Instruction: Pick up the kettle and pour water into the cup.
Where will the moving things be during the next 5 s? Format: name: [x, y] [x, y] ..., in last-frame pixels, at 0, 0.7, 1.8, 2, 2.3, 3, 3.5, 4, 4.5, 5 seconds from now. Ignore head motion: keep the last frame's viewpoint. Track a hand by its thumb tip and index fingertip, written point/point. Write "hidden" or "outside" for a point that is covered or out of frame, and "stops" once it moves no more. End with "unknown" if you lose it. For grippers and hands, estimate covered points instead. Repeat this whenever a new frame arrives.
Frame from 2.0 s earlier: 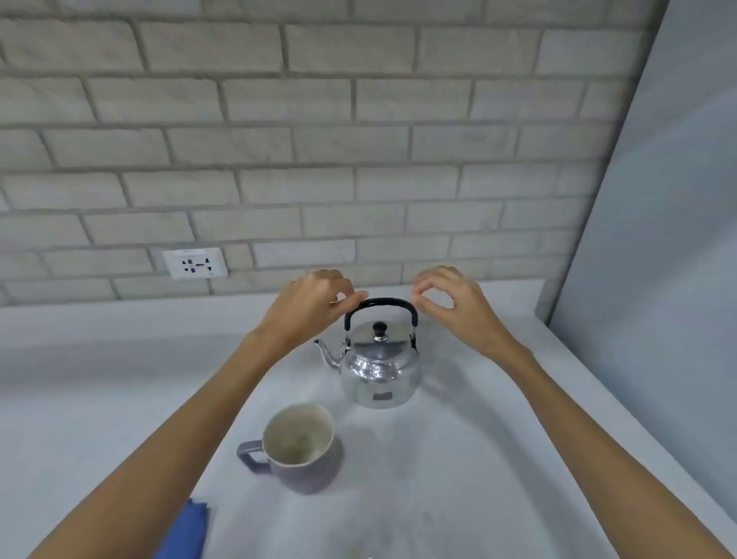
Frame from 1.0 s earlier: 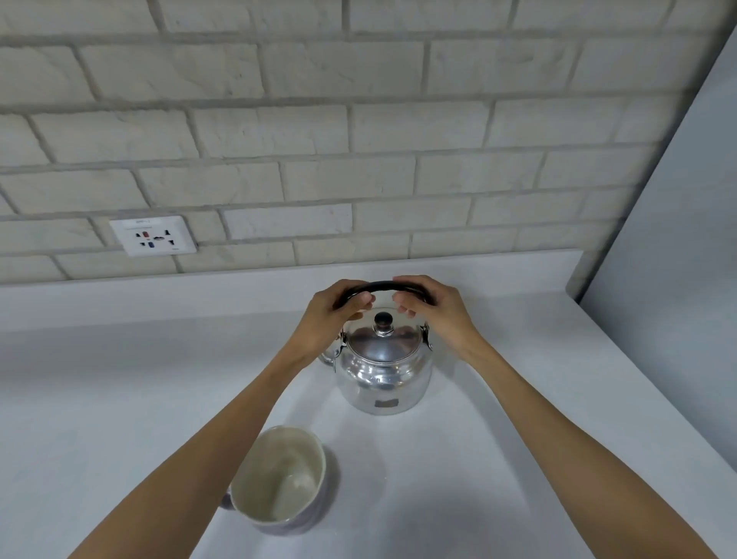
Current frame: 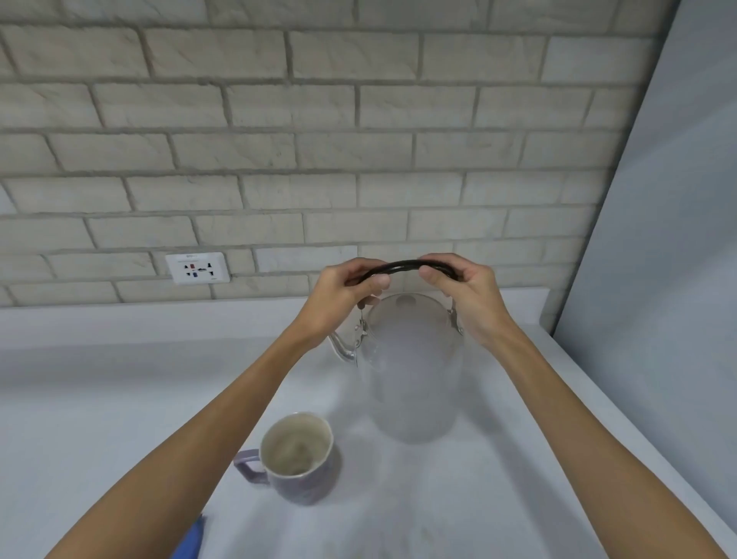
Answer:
silver kettle with black handle: [409, 355] [419, 421] [424, 426] [424, 423] [425, 417] [430, 412] [435, 409] [436, 402] [427, 399] [416, 426]
left hand: [386, 278]/[390, 268] [310, 446]/[301, 369] [308, 496]/[298, 408] [308, 495]/[299, 409] [307, 494]/[299, 410] [307, 496]/[298, 409] [308, 497]/[299, 410] [308, 497]/[300, 414] [308, 499]/[300, 412] [307, 500]/[296, 393]
right hand: [421, 271]/[419, 259] [405, 331]/[401, 315] [378, 346]/[375, 336] [380, 343]/[375, 333] [378, 342]/[376, 331] [374, 340]/[371, 330] [373, 336]/[368, 329] [368, 336]/[364, 326] [353, 338]/[348, 328] [387, 338]/[382, 329]

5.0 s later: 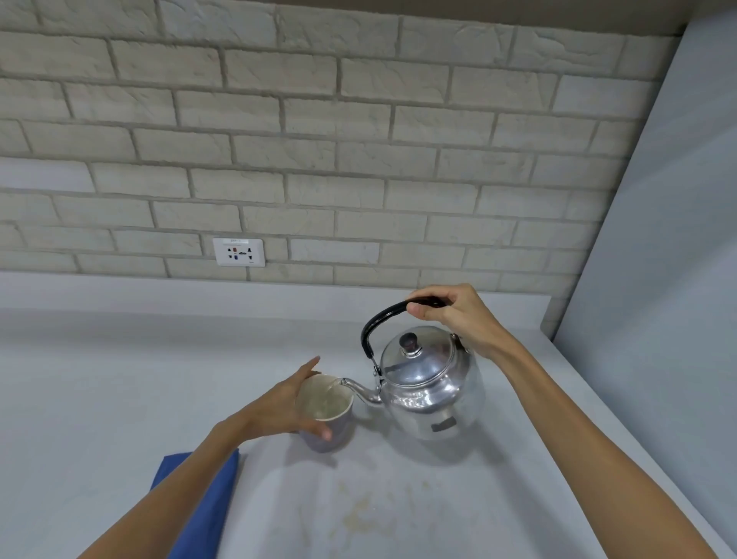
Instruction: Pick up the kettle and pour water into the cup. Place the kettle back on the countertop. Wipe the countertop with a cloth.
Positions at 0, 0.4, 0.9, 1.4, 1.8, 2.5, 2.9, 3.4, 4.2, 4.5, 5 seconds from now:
silver kettle with black handle: [426, 383] [421, 368] [408, 365] [400, 366] stops
blue folded cloth: [203, 512] [203, 512] [203, 512] [203, 512] [203, 512] [203, 512] [203, 512] [203, 512] [181, 526] [179, 530] [264, 532]
left hand: [333, 436]/[324, 357] [361, 316]/[360, 286] [384, 313]/[387, 299] [377, 318]/[382, 309] [379, 315]/[383, 306] [383, 314]/[380, 295] [369, 312]/[368, 295] [316, 382]/[321, 372] [196, 551]/[114, 534] outside outside
right hand: [408, 309]/[404, 302] [435, 286]/[428, 281] [426, 301]/[421, 295] [415, 308]/[412, 301] [414, 306]/[413, 298] [417, 302]/[417, 292] [410, 298]/[410, 285] [331, 384]/[330, 383] [205, 463]/[243, 442] [208, 467]/[213, 464] [280, 459]/[284, 451]

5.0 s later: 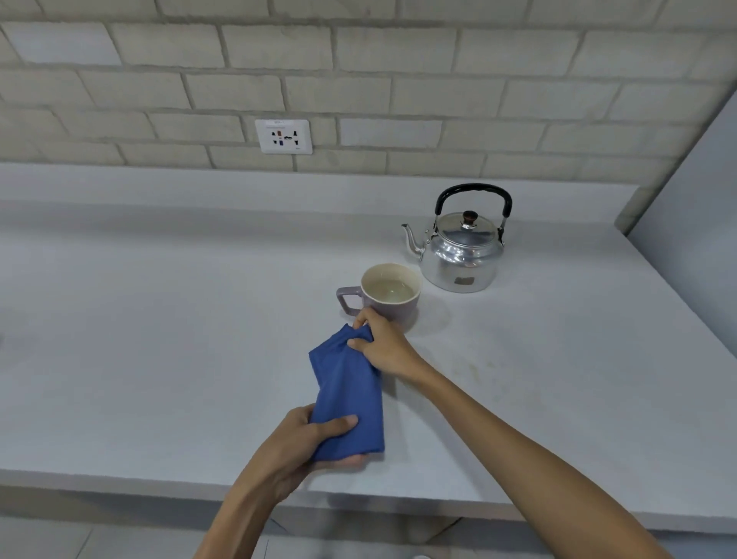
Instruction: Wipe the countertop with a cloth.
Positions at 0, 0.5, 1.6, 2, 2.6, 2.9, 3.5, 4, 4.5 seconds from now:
blue folded cloth: [349, 393] [358, 406] [408, 435] [525, 434] [454, 350] [463, 430] [496, 404] [415, 421] [438, 437]
left hand: [360, 425]/[354, 418] [316, 356]/[313, 357] [342, 372]/[323, 336] stops
right hand: [352, 337]/[356, 331] [337, 367]/[350, 338] [388, 402]/[378, 365] [494, 397]/[496, 359] [429, 325]/[426, 299] [435, 401]/[428, 363] [468, 371]/[472, 338] [386, 391]/[389, 353] [407, 405]/[406, 365]

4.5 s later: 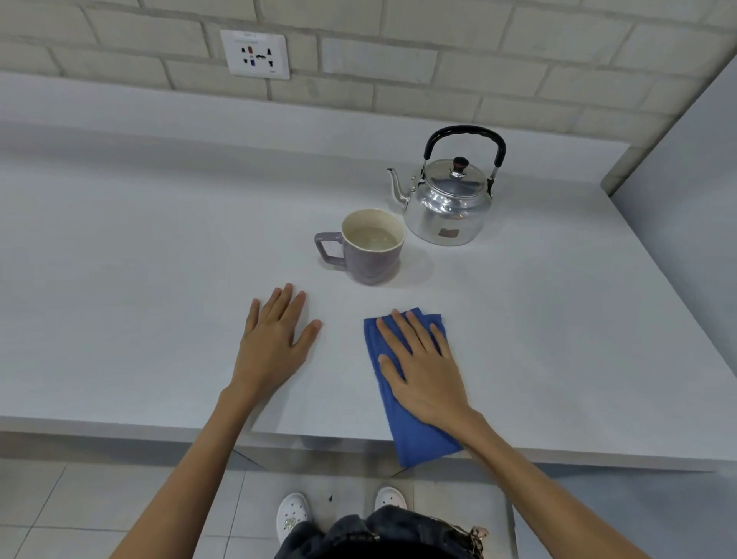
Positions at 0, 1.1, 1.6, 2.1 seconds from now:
blue folded cloth: [412, 385] [287, 347] [244, 337] [243, 334]
left hand: [314, 320]/[301, 289] [269, 390]/[258, 371] [243, 378]/[201, 348] [270, 379]/[268, 344]
right hand: [384, 354]/[384, 316] [276, 288]/[276, 292] [263, 275]/[267, 251] [280, 287]/[270, 274]

